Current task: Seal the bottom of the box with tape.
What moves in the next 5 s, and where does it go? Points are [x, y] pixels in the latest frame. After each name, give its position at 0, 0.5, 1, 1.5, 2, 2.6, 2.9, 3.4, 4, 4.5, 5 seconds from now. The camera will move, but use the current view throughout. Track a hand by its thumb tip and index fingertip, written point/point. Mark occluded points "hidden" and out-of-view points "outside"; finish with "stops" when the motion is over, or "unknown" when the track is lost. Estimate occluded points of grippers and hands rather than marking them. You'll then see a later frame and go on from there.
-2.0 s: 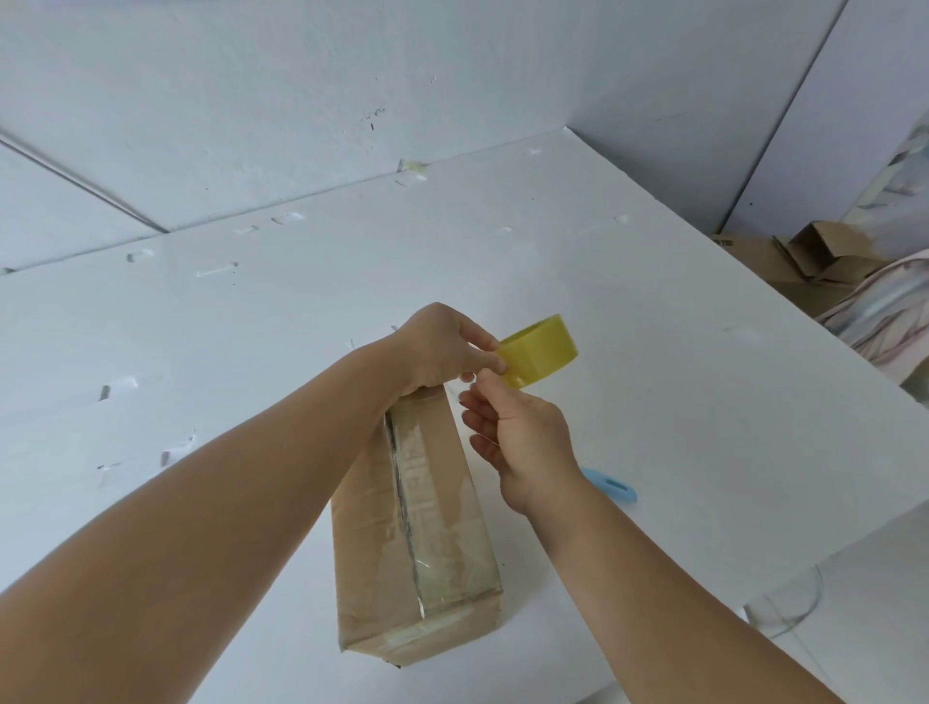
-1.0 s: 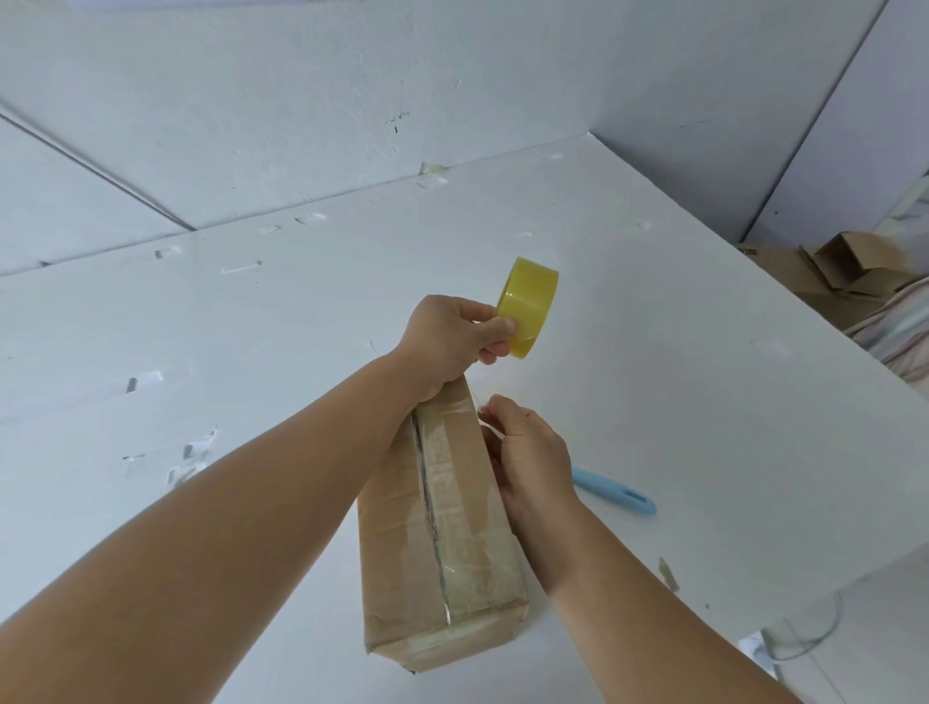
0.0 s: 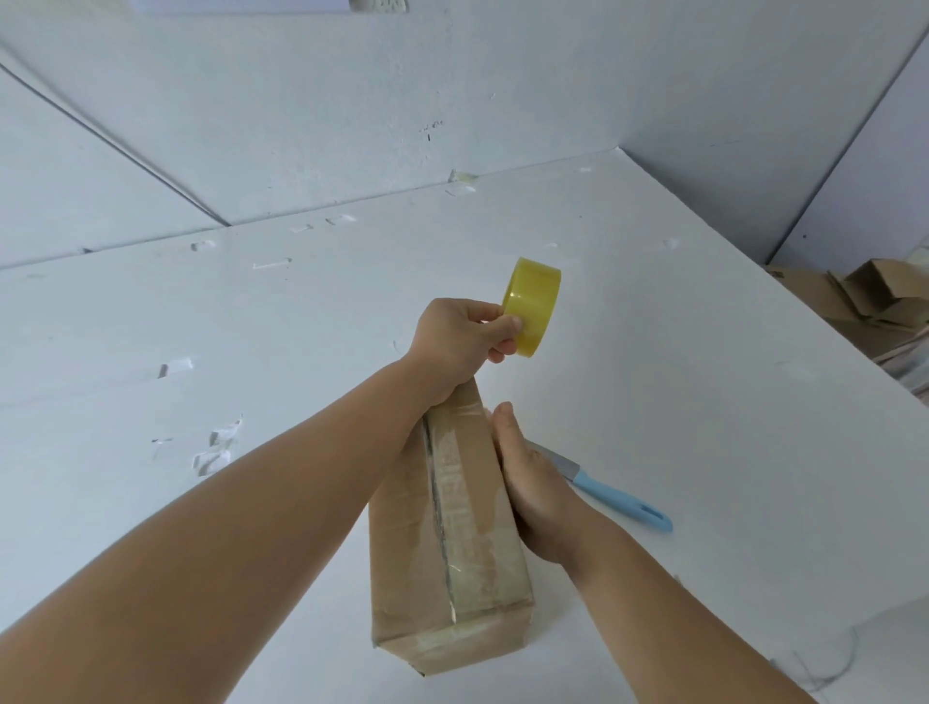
yellow tape roll: [531, 306] [542, 292] [527, 324] [481, 324] [482, 338] [493, 377] [536, 416] [582, 538] [654, 564] [640, 581] [630, 583]
left hand: [517, 318]/[515, 323] [522, 309]/[522, 312] [497, 307]/[505, 311] [429, 335]/[450, 300] [434, 346]/[440, 359] [377, 377]/[398, 390] [357, 402]/[379, 411] [361, 504]/[376, 560] [325, 587]/[340, 618] [312, 607]/[324, 636] [331, 608]/[342, 634]
right hand: [494, 396]/[436, 430] [558, 374]/[529, 374] [546, 246]/[515, 254] [503, 262]/[501, 287] [482, 303]/[482, 309] [518, 351]/[547, 378] [536, 374]/[566, 391] [586, 462]/[578, 470] [563, 499]/[669, 528] [538, 508]/[643, 533] [536, 518]/[631, 546]

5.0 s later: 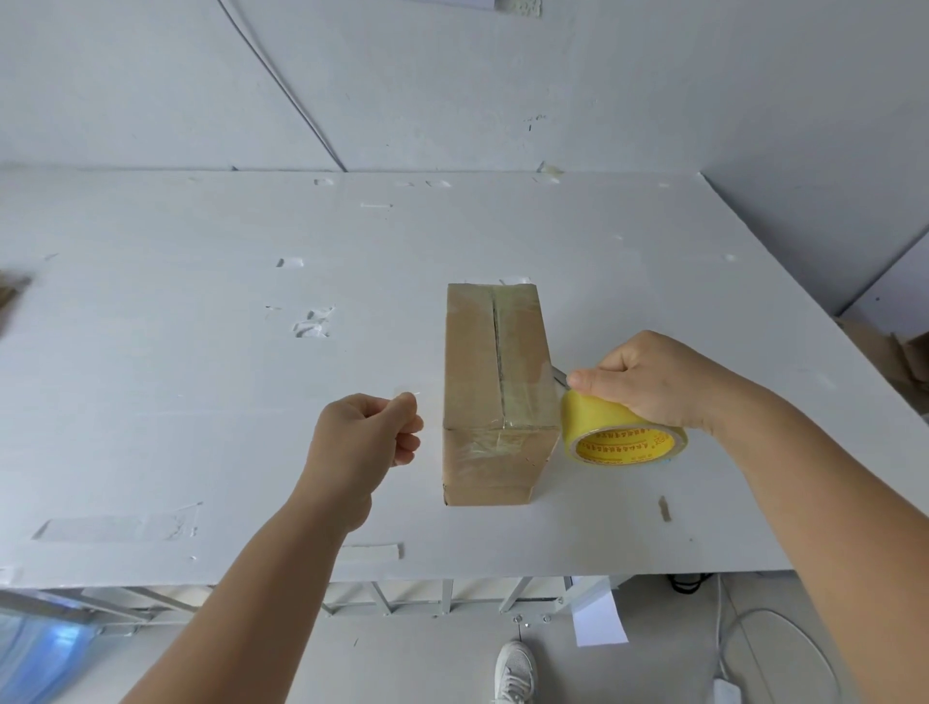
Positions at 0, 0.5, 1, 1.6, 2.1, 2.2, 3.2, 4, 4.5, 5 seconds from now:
tall brown cardboard box: [498, 393] [498, 393] [499, 399] [493, 396] [471, 380] [473, 378] [459, 410] stops
yellow tape roll: [623, 427] [610, 441] [606, 445] [605, 436] [582, 400] [590, 421] [599, 392] [618, 362] [611, 357] [612, 351]
knife with blue handle: [560, 377] [560, 377] [560, 377] [560, 377] [560, 377] [560, 377] hidden [630, 412] [712, 397] [661, 411]
left hand: [405, 398]/[409, 419] [446, 413]/[440, 449] [483, 435]/[457, 384] [564, 441]/[588, 343] [565, 405]/[555, 337] [563, 403]/[557, 345] [586, 388]/[590, 388] [582, 366]/[590, 366] [579, 363]/[584, 364] [577, 357]/[586, 361]
right hand: [564, 373]/[630, 401] [558, 391]/[618, 412] [555, 387]/[618, 429] [552, 378]/[606, 410] [575, 353]/[588, 382] [568, 374]/[579, 401] [613, 335]/[603, 340] [643, 424]/[626, 401] [698, 416]/[696, 373] [671, 428]/[628, 380]

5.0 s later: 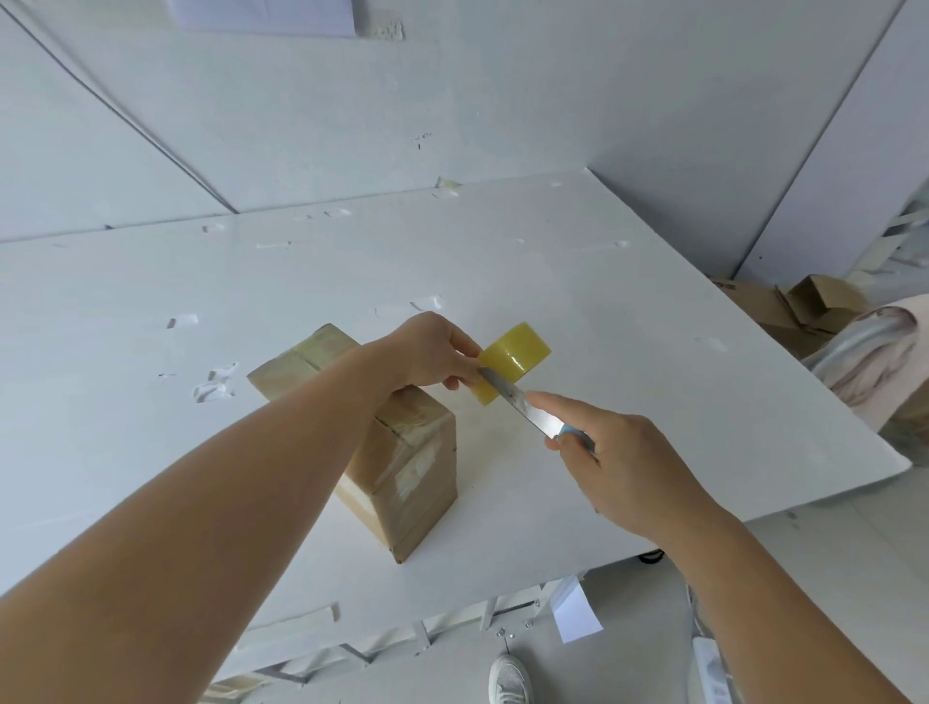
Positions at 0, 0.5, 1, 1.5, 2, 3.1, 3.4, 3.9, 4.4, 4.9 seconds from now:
tall brown cardboard box: [377, 447] [377, 447] [377, 447] [377, 447] [377, 447] [377, 447] [377, 447] [377, 447] [365, 438] [350, 442]
yellow tape roll: [511, 360] [513, 366] [512, 342] [512, 342] [475, 272] [432, 290] [470, 305] [504, 347] [577, 418] [582, 421]
knife with blue handle: [546, 420] [519, 415] [489, 436] [521, 469] stops
left hand: [480, 372]/[489, 374] [484, 379]/[487, 372] [485, 358]/[488, 356] [486, 356]/[487, 351] [460, 306]/[464, 301] [413, 327]/[419, 320] [437, 347]/[451, 336] [489, 361]/[445, 366] [425, 440]/[420, 403] [362, 448]/[342, 381]
right hand: [571, 428]/[523, 389] [553, 414]/[502, 394] [530, 466]/[490, 432] [449, 368]/[435, 395] [442, 390]/[446, 413] [433, 411]/[411, 426] [448, 335]/[443, 337] [501, 339]/[511, 379] [577, 423]/[570, 423] [356, 469]/[352, 398]

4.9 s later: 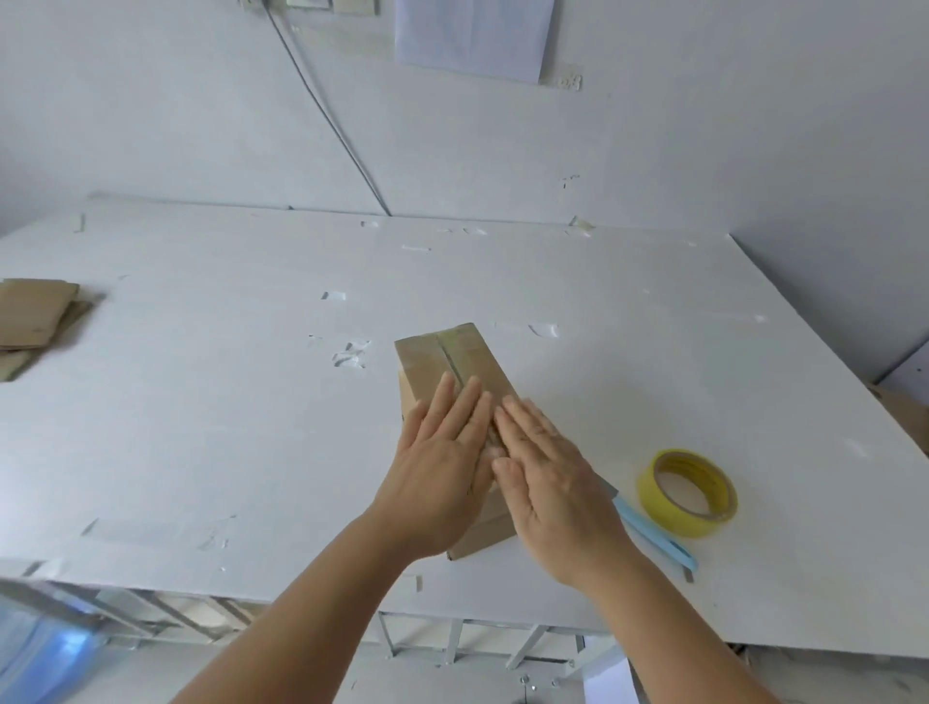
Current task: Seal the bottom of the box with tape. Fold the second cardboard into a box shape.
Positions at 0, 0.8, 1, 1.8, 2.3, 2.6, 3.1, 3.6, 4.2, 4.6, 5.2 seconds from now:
tall brown cardboard box: [464, 435] [477, 433] [482, 430] [520, 293] [594, 263] [643, 239] [655, 238] [655, 252] stops
left hand: [503, 440]/[488, 379] [448, 357]/[439, 337] [442, 357]/[446, 362] [489, 347]/[462, 305] [555, 311]/[555, 264] [604, 274]/[613, 234] [623, 264]/[636, 245] [626, 284]/[636, 281] [622, 310]/[608, 283] [504, 361]/[490, 333] [99, 455]/[81, 417]
right hand: [504, 456]/[495, 395] [519, 363]/[535, 339] [488, 332]/[496, 346] [522, 336]/[558, 321] [621, 309]/[633, 278] [670, 280]/[671, 253] [683, 278]/[681, 253] [675, 294]/[673, 282] [654, 318]/[676, 296] [527, 366]/[540, 330] [149, 450]/[180, 390]

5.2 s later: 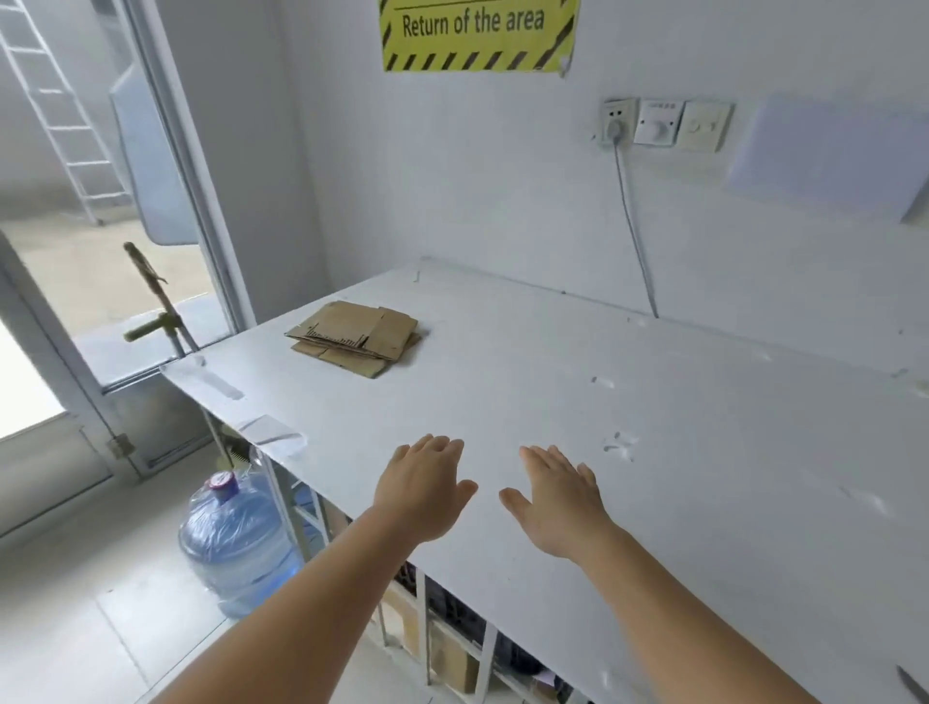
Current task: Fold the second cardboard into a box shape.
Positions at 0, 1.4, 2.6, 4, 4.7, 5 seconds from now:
small cardboard box with torn flap: [360, 328] [394, 369] [556, 455] [905, 613] [806, 579] [793, 586]
left hand: [476, 470]/[463, 434] [335, 332]/[332, 326] [453, 424]/[465, 392] [869, 587]/[836, 525] [906, 551]/[859, 574] [911, 608]/[849, 532]
right hand: [504, 480]/[524, 437] [372, 341]/[396, 337] [505, 450]/[559, 443] outside outside outside

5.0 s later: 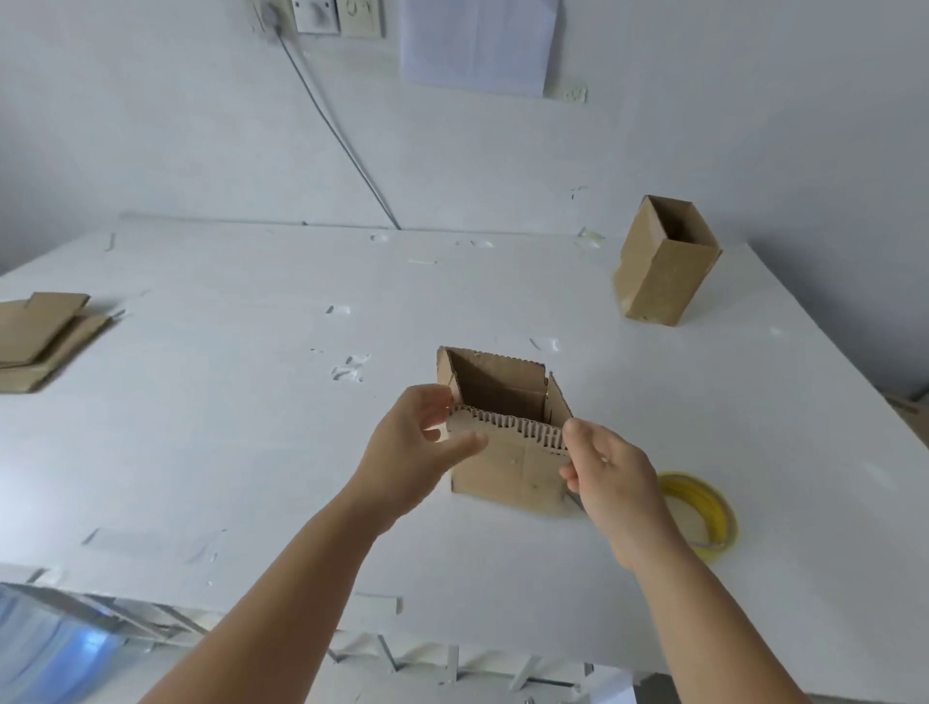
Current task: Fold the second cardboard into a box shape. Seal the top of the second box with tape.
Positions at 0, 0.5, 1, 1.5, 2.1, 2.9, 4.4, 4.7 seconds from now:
yellow tape roll: [695, 515] [695, 515] [695, 515] [695, 515] [695, 515] [685, 509] [540, 366] [532, 367]
small cardboard box with torn flap: [505, 433] [498, 433] [492, 431] [495, 429] [504, 436] [511, 440] [505, 463] [505, 463]
left hand: [483, 434]/[452, 388] [459, 434]/[462, 392] [447, 439]/[439, 440] [453, 418]/[447, 361] [505, 436]/[504, 380] [523, 444]/[528, 391] [501, 400]/[504, 395] [491, 389]/[493, 400]
right hand: [567, 420]/[553, 446] [560, 464]/[576, 437] [534, 457]/[536, 442] [539, 425]/[557, 353] [537, 431]/[529, 408] [636, 515]/[649, 498] [521, 389]/[513, 371] [522, 408]/[512, 382]

